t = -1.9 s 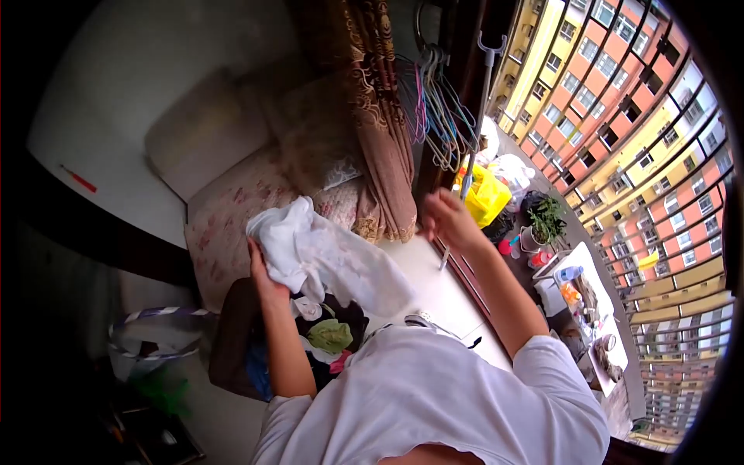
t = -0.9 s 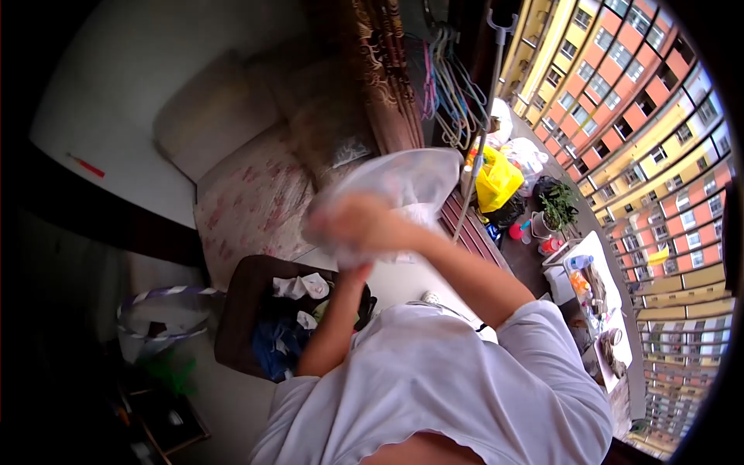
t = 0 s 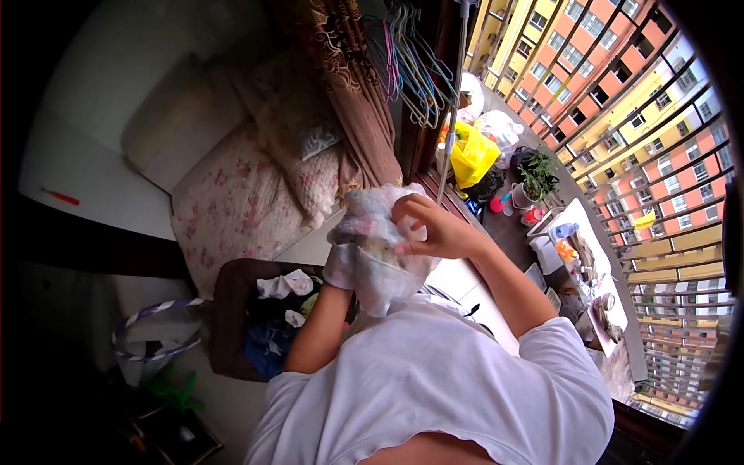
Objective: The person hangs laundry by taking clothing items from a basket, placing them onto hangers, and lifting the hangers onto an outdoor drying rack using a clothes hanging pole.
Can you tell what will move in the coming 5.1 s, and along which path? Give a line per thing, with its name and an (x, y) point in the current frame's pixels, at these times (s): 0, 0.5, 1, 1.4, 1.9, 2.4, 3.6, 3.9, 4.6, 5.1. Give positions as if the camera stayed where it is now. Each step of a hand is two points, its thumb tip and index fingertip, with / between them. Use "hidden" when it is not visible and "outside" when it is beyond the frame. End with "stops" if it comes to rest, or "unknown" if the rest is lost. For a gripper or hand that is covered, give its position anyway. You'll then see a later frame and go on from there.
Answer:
white floral sleeveless dress: (378, 244) (369, 251) (349, 223) (410, 257) (388, 254) (405, 220) (468, 291) (598, 169) (465, 222) (342, 91)
left hand: (367, 232)/(376, 217) (350, 231)/(361, 215) (320, 211)/(336, 197) (362, 232)/(366, 218) (371, 229)/(380, 219) (358, 230)/(381, 228) (471, 251)/(465, 259) (563, 170)/(567, 159) (454, 215)/(459, 221) (370, 53)/(374, 54)
right hand: (402, 238)/(396, 217) (426, 233)/(419, 225) (418, 219)/(420, 209) (407, 229)/(406, 225) (435, 241)/(436, 236) (434, 190)/(414, 178) (519, 267)/(518, 273) (656, 200)/(653, 196) (503, 222)/(506, 222) (405, 54)/(403, 51)

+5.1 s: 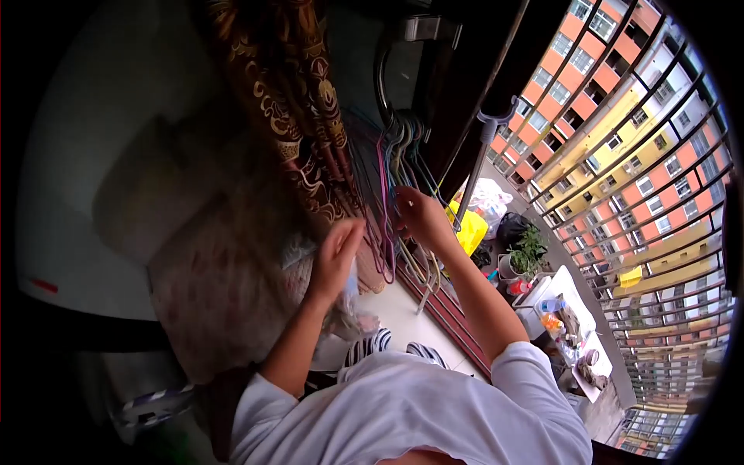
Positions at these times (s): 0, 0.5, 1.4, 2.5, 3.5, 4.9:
white floral sleeveless dress: (325, 291) (344, 261) (351, 269) (475, 398) (556, 414) (540, 423)
light blue wire hanger: hidden (405, 178) (487, 278) (557, 375) (574, 374) (536, 442)
left hand: (357, 229)/(362, 223) (378, 186)/(373, 185) (393, 186)/(386, 189) (460, 394)/(464, 371) (586, 381)/(578, 387) (514, 419)/(529, 397)
right hand: (400, 206)/(397, 196) (384, 180)/(390, 179) (484, 287)/(487, 283) (577, 384)/(570, 383) (598, 385)/(588, 381) (554, 447)/(562, 444)

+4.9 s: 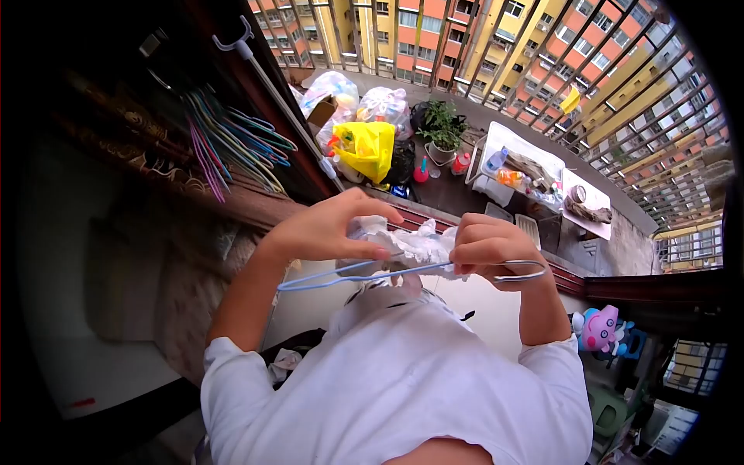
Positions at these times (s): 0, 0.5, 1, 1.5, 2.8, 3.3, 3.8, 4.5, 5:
white floral sleeveless dress: (413, 246) (440, 255) (404, 249) (411, 252) (417, 264) (424, 259) (409, 258) (408, 263) (403, 264)
light blue wire hanger: (401, 271) (413, 289) (428, 320) (428, 332) (439, 331) (440, 324) (437, 322) (442, 330) (438, 330)
left hand: (380, 257)/(393, 225) (409, 261)/(421, 251) (410, 296)/(425, 285) (406, 299)/(422, 292) (425, 319)/(433, 312) (434, 311)/(441, 301) (421, 307)/(432, 300) (429, 318)/(439, 313) (427, 317)/(435, 312)
right hand: (459, 274)/(457, 260) (453, 324)/(445, 316) (445, 282)/(433, 279) (434, 296)/(429, 301) (439, 297)/(438, 301) (439, 293)/(437, 294) (434, 293)/(436, 293) (439, 302)/(431, 300) (431, 300)/(425, 289)

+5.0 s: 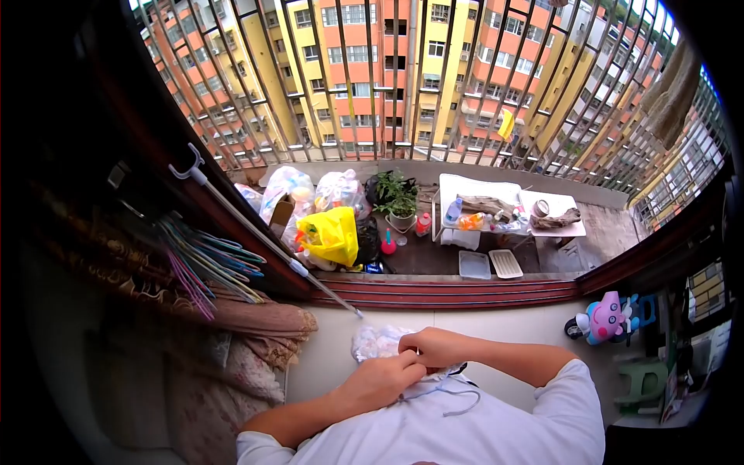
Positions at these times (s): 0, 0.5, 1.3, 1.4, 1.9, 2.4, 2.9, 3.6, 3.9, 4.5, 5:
white floral sleeveless dress: (380, 343) (393, 350) (426, 334) (431, 330) (407, 321) (375, 311) (390, 319) (396, 312) (389, 286) (351, 275) (370, 271)
light blue wire hanger: (430, 388) (399, 379) (406, 300) (402, 299) (412, 308) (392, 309) (394, 317) (387, 273) (372, 238) (324, 201) (329, 203)
left hand: (412, 382)/(418, 375) (350, 365)/(370, 345) (410, 319)/(403, 310) (419, 320)/(410, 307) (370, 292)/(373, 287) (347, 278)/(344, 278) (357, 296)/(351, 295) (378, 282)/(378, 264) (354, 250)/(356, 234) (313, 192)/(323, 184) (320, 203)/(327, 198)
right hand: (415, 366)/(408, 358) (432, 386)/(421, 384) (437, 293)/(442, 309) (435, 291)/(439, 306) (444, 322)/(443, 324) (435, 332)/(436, 329) (428, 330)/(432, 329) (389, 277)/(394, 276) (423, 251)/(413, 233) (407, 208)/(398, 189) (396, 188)/(391, 179)

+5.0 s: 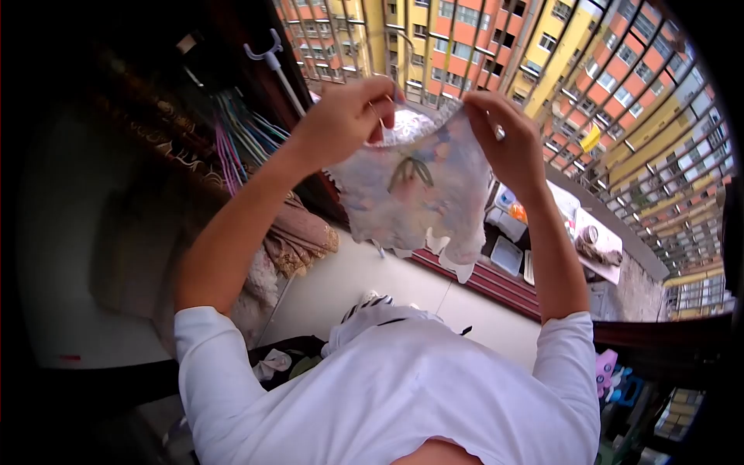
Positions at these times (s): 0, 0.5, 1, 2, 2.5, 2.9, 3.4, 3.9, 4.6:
white floral sleeveless dress: (413, 192) (326, 203) (296, 200) (659, 200) (670, 219) (664, 188) hidden hidden hidden
light blue wire hanger: (398, 107) (315, 195) (281, 195) (680, 137) (703, 159) (710, 140) hidden hidden hidden
forked clothes hanging pole: (292, 96) (292, 96) (315, 129) (643, 276) (658, 276) (695, 261) hidden hidden hidden
left hand: (388, 104)/(396, 103) (311, 196)/(309, 195) (280, 194)/(285, 197) (689, 120)/(683, 131) (711, 148)/(704, 157) (704, 190)/(710, 187) unknown
right hand: (470, 119)/(469, 108) (346, 118)/(344, 116) (336, 154)/(341, 161) (587, 280)/(580, 288) (614, 275)/(605, 283) (654, 261)/(648, 265) (651, 282)/(660, 266) (659, 289)/(654, 294) unknown

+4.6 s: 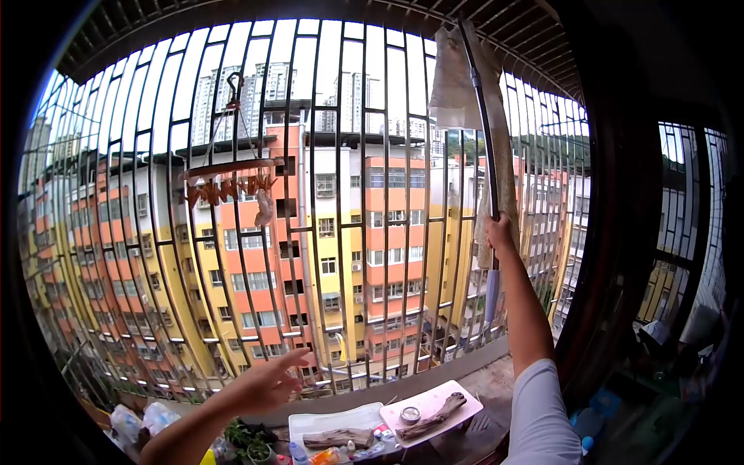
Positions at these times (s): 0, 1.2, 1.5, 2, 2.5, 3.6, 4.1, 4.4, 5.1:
forked clothes hanging pole: (494, 227) (181, 452) hidden outside outside outside stops
left hand: (299, 383)/(305, 352) outside unknown
right hand: (484, 215)/(488, 219) (129, 443)/(122, 425) unknown

